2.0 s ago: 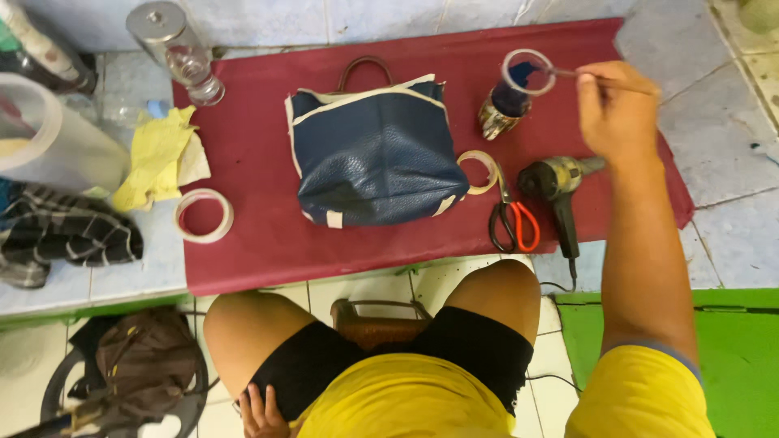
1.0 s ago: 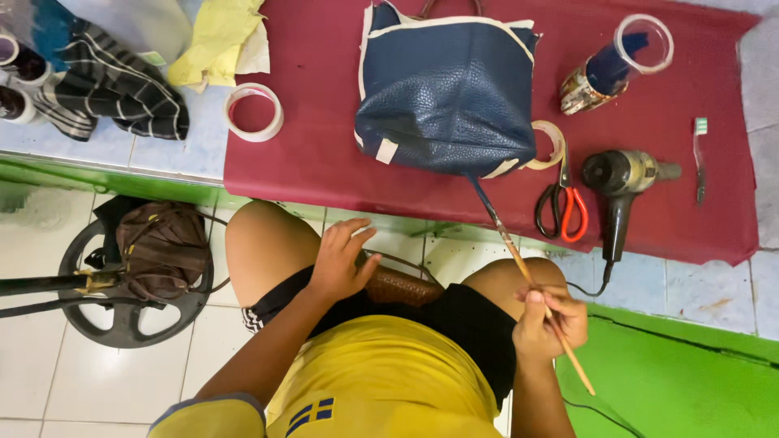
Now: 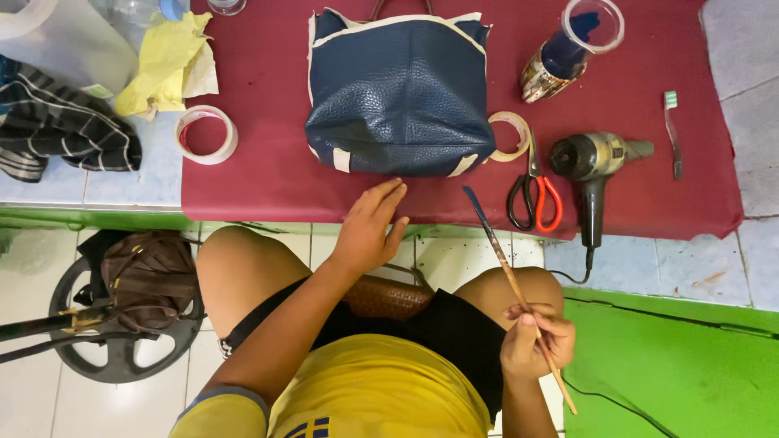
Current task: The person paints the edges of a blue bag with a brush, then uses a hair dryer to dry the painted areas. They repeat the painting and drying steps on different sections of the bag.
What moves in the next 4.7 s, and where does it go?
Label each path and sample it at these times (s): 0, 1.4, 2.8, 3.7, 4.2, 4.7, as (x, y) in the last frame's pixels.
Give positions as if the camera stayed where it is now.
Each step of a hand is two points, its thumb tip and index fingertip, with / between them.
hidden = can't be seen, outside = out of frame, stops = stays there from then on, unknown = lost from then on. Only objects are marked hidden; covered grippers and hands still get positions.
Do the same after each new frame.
wooden-handled paintbrush: (516, 287) (484, 283) (457, 270) (466, 255) (452, 269) (458, 265)
left hand: (406, 225)/(405, 194) (409, 221)/(407, 184) (417, 231)/(399, 175) stops
right hand: (529, 324)/(538, 326) (495, 315)/(502, 319) (459, 297)/(464, 301) (468, 286)/(472, 289) (456, 297)/(461, 304) (460, 290)/(465, 298)

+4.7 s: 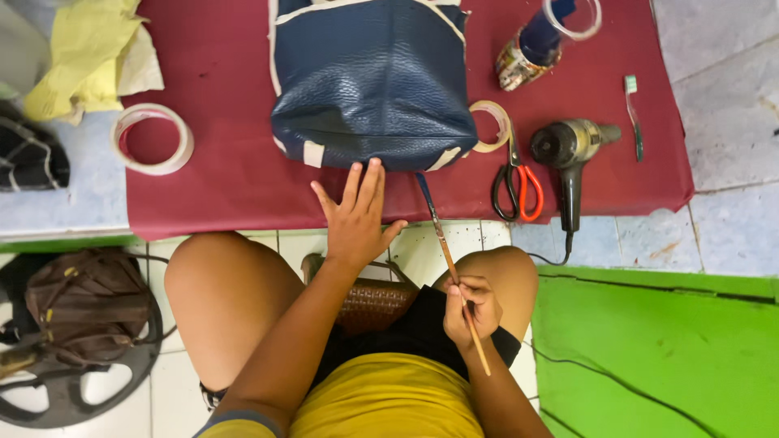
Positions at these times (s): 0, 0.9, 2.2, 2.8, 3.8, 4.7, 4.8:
wooden-handled paintbrush: (450, 265) (463, 265) (448, 272) (448, 269) (444, 268) (435, 268) (431, 268)
right hand: (455, 290)/(460, 298) (465, 292)/(470, 299) (445, 297)/(448, 304) (445, 293)/(446, 302) (442, 293)/(443, 303) (436, 294)/(434, 301) (431, 292)/(429, 299)

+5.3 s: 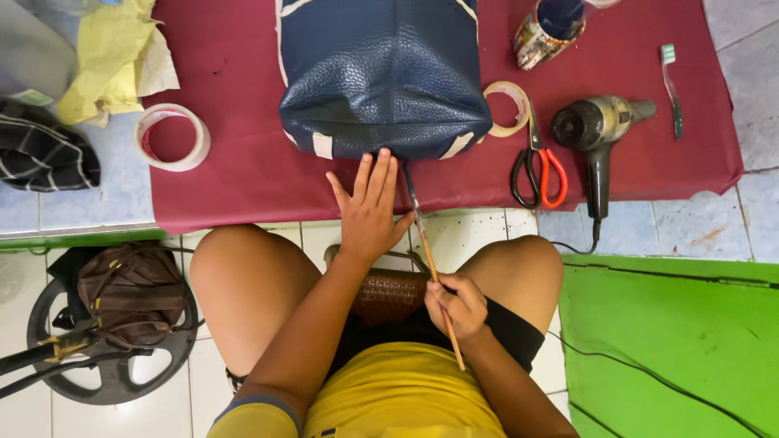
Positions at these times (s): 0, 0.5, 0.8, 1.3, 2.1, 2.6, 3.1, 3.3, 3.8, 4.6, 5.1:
wooden-handled paintbrush: (430, 259) (444, 259) (433, 260) (460, 255) (436, 258) (450, 260) (431, 257) (444, 257) (439, 253) (462, 252) (472, 250)
left hand: (412, 220)/(396, 166) (413, 220)/(396, 167) (413, 221)/(397, 167) (396, 217)/(385, 167) (383, 220)/(369, 165) (378, 220)/(363, 165) (381, 214)/(375, 167) (377, 221)/(380, 175) (376, 225)/(371, 172) (346, 225)/(348, 215) (410, 304)/(407, 307)
right hand: (433, 287)/(433, 295) (444, 282)/(445, 292) (436, 283)/(435, 293) (462, 277)/(461, 286) (441, 281)/(442, 289) (453, 279)/(454, 287) (438, 283)/(438, 292) (446, 288)/(450, 292) (445, 281)/(448, 291) (464, 278)/(463, 289) (477, 279)/(478, 292)

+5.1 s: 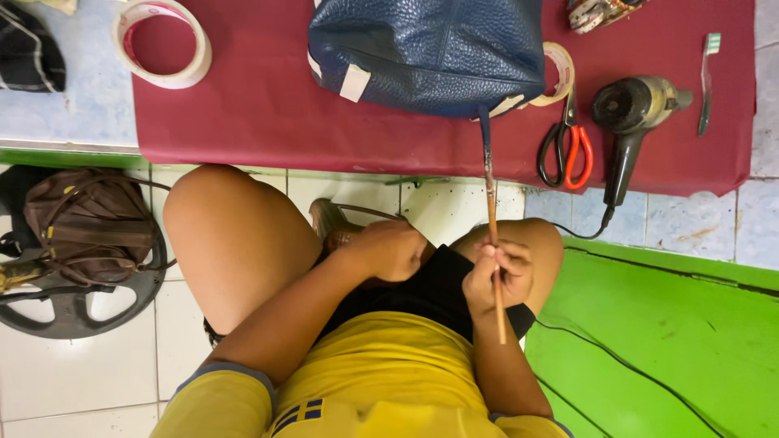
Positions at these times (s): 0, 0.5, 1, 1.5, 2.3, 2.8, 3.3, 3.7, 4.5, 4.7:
wooden-handled paintbrush: (493, 219) (469, 220) (460, 220) (439, 214) (473, 223) (475, 230) (499, 218) (495, 227) (505, 221) (502, 218)
left hand: (419, 268)/(414, 271) (418, 303)/(422, 310) (399, 267)/(400, 271) (396, 241)/(390, 227) (398, 246)/(376, 238) (397, 246)/(376, 239) (399, 243)/(374, 245) (399, 244)/(375, 239) stops
right hand: (495, 250)/(493, 263) (467, 246)/(465, 262) (457, 248)/(458, 257) (444, 251)/(447, 257) (473, 248)/(477, 262) (477, 248)/(483, 263) (503, 248)/(505, 265) stops

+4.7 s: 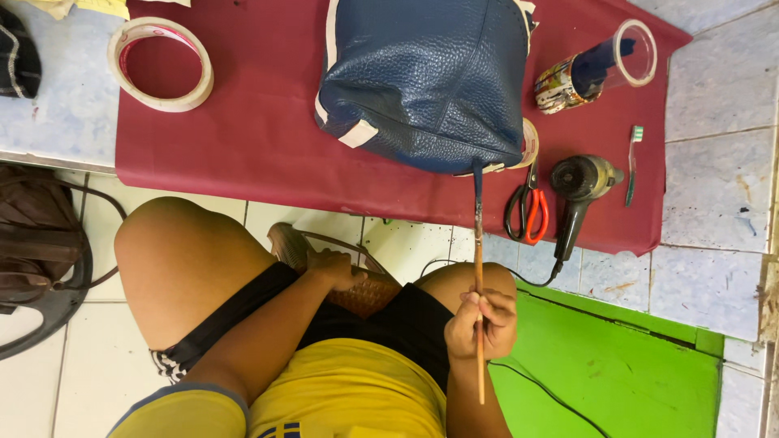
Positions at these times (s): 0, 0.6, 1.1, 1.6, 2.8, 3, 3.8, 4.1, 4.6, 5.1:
wooden-handled paintbrush: (480, 273) (431, 277) (424, 272) (434, 280) (417, 277) (410, 273) (404, 261) (399, 257) (417, 272) (412, 268)
right hand: (478, 299)/(479, 314) (433, 306)/(437, 315) (426, 303)/(433, 312) (433, 301)/(437, 311) (415, 296)/(424, 306) (410, 295)/(418, 307) (406, 289)/(414, 302) (403, 281)/(411, 296) (421, 289)/(423, 307) (420, 285)/(415, 301)

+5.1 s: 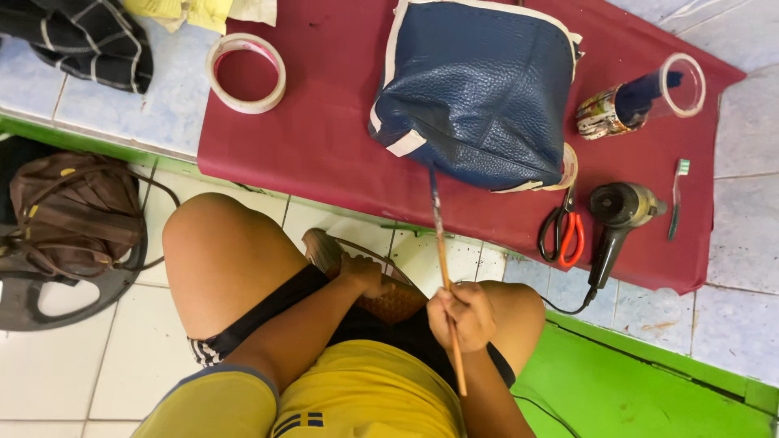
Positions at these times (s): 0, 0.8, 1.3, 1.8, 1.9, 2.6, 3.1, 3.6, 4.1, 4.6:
wooden-handled paintbrush: (444, 273) (446, 280) (450, 293) (463, 299) (446, 285) (449, 291) (438, 277) (429, 271) stops
right hand: (450, 290)/(444, 305) (447, 299)/(443, 313) (442, 317)/(443, 324) (457, 319)/(455, 326) (445, 306)/(442, 318) (444, 309)/(442, 320) (436, 299)/(433, 308) (429, 292)/(429, 302) stops

